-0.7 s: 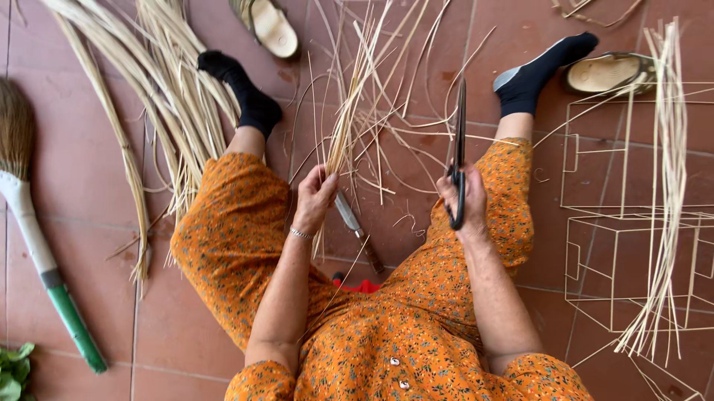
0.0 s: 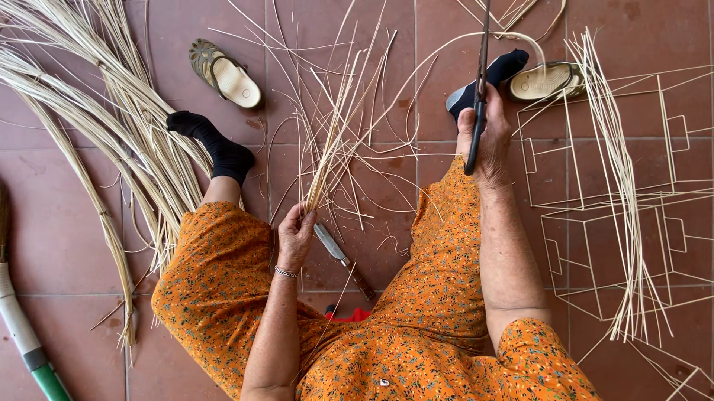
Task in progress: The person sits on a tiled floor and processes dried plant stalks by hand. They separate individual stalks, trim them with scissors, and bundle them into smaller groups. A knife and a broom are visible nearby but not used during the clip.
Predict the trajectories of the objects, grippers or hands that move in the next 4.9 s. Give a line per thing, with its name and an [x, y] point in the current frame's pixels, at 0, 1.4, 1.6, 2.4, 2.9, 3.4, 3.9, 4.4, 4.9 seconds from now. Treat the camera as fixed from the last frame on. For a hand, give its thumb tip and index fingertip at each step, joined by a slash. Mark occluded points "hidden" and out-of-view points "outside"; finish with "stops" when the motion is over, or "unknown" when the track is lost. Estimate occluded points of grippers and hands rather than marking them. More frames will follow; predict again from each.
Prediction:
black metal scissors: [481, 89] [463, 81] [454, 89] [446, 117] [416, 158] [394, 172] [388, 219] [385, 210] [385, 210]
small bundle of dried stalks: [328, 154] [338, 159] [341, 157] [281, 160] [248, 180] [252, 185] [259, 235] [231, 228] [205, 233]
thin dried stalk: [339, 299] [339, 299] [339, 299] [339, 299] [339, 299] [339, 299] [339, 299] [313, 306] [369, 209]
long curved dried stalk: [437, 51] [428, 105] [429, 96] [397, 159] [416, 160] stops
left hand: [314, 214]/[313, 204] [318, 220]/[316, 208] [318, 220]/[317, 208] [297, 209]/[303, 204] [279, 203]/[288, 203] [274, 202]/[283, 200] [239, 215]/[247, 215] [227, 217]/[237, 214] [211, 226]/[219, 221]
right hand: [461, 108]/[482, 78] [466, 91]/[458, 75] [463, 99]/[453, 81] [435, 118]/[433, 125] [409, 179]/[424, 163] [393, 193]/[405, 171] [385, 248]/[396, 219] [351, 287]/[336, 290] [385, 221]/[385, 219]

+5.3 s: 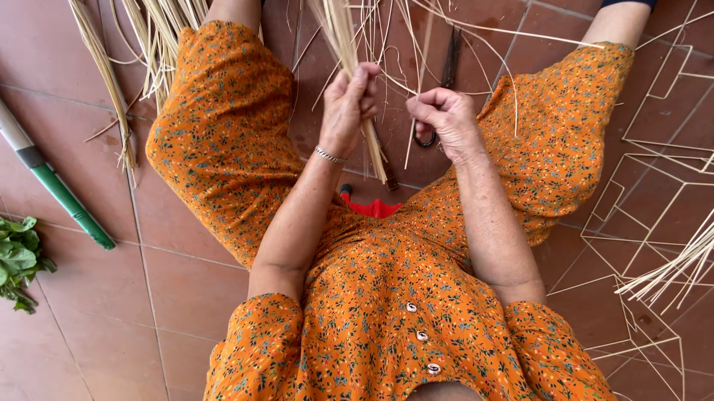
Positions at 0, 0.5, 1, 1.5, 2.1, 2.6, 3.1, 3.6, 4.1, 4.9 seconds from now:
small bundle of dried stalks: [348, 61] [349, 32] [326, 21] [333, 25] [406, 41] [351, 40] [381, 35] [357, 35] [317, 22] [293, 10]
thin dried stalk: [419, 89] [377, 50] hidden hidden hidden hidden hidden hidden hidden hidden
long curved dried stalk: [515, 32] [515, 32] [514, 46] [574, 28] [537, 54] hidden hidden hidden hidden hidden
left hand: [358, 65]/[374, 70] [367, 62]/[380, 69] [351, 51]/[364, 58] [353, 51]/[367, 56] [397, 86]/[403, 87] [365, 56]/[377, 61] [384, 72]/[393, 74] [369, 71]/[378, 77] [336, 54]/[348, 57] [330, 45]/[333, 43]
right hand: [413, 104]/[415, 103] [386, 107]/[388, 107] [492, 50]/[495, 39] [582, 43]/[578, 39] [546, 62]/[538, 60] [513, 44]/[508, 30] [455, 56]/[453, 63] [436, 89]/[438, 76] [481, 22]/[474, 25] [386, 42]/[391, 49]

